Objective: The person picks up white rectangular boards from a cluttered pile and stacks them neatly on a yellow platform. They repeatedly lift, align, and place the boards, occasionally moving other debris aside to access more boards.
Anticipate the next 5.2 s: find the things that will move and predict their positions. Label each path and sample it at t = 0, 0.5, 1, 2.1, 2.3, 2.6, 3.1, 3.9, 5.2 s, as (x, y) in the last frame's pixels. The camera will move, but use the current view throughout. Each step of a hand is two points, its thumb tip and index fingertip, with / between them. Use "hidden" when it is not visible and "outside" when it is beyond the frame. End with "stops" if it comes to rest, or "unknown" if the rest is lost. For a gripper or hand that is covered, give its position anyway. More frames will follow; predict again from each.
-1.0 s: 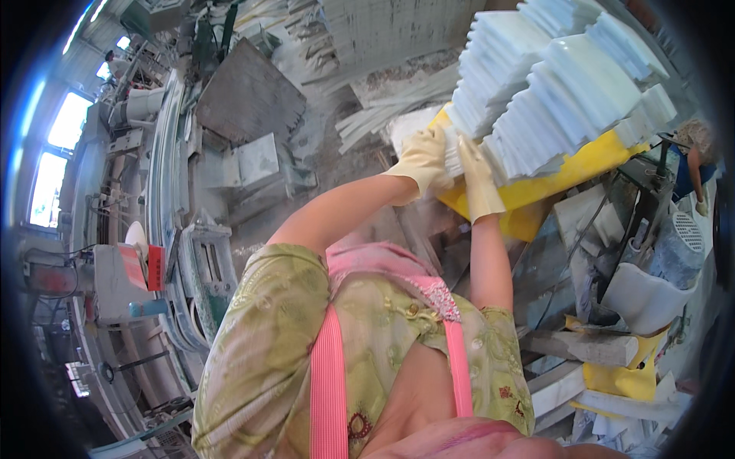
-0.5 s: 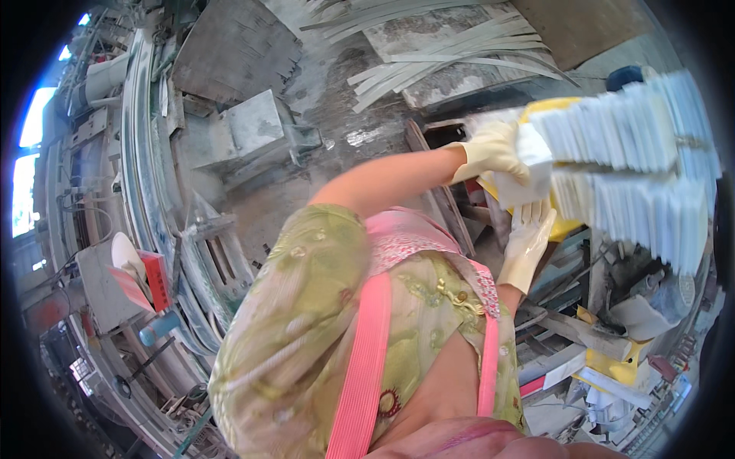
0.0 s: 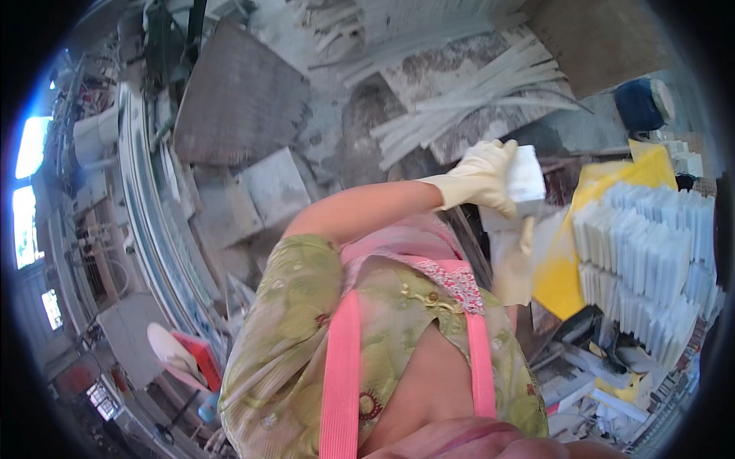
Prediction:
bundle of white rectangular boards: (516, 188) (435, 6) outside outside outside outside outside outside outside
left hand: (507, 213)/(507, 153) (406, 2)/outside unknown
right hand: (501, 226)/(512, 212) (411, 20)/outside outside outside outside outside outside unknown

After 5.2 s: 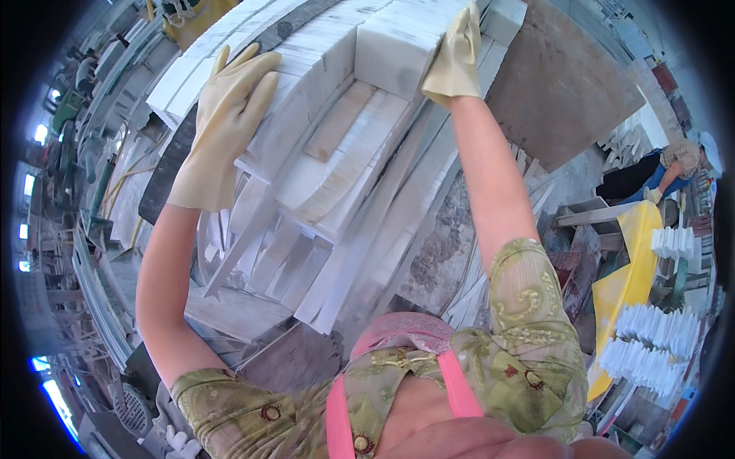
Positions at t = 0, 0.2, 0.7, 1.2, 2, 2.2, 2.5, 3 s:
left hand: (271, 78)/(275, 60) (272, 76)/(275, 60) (267, 74)/(271, 54) (508, 335)/(537, 307) (537, 429)/(534, 425) (546, 436)/(542, 435) (576, 435)/(571, 435) (627, 415)/(632, 417)
right hand: (472, 12)/(452, 1) (428, 37)/(427, 15) (476, 48)/(483, 27) (532, 354)/(515, 337) outside outside outside (581, 443)/(573, 443)

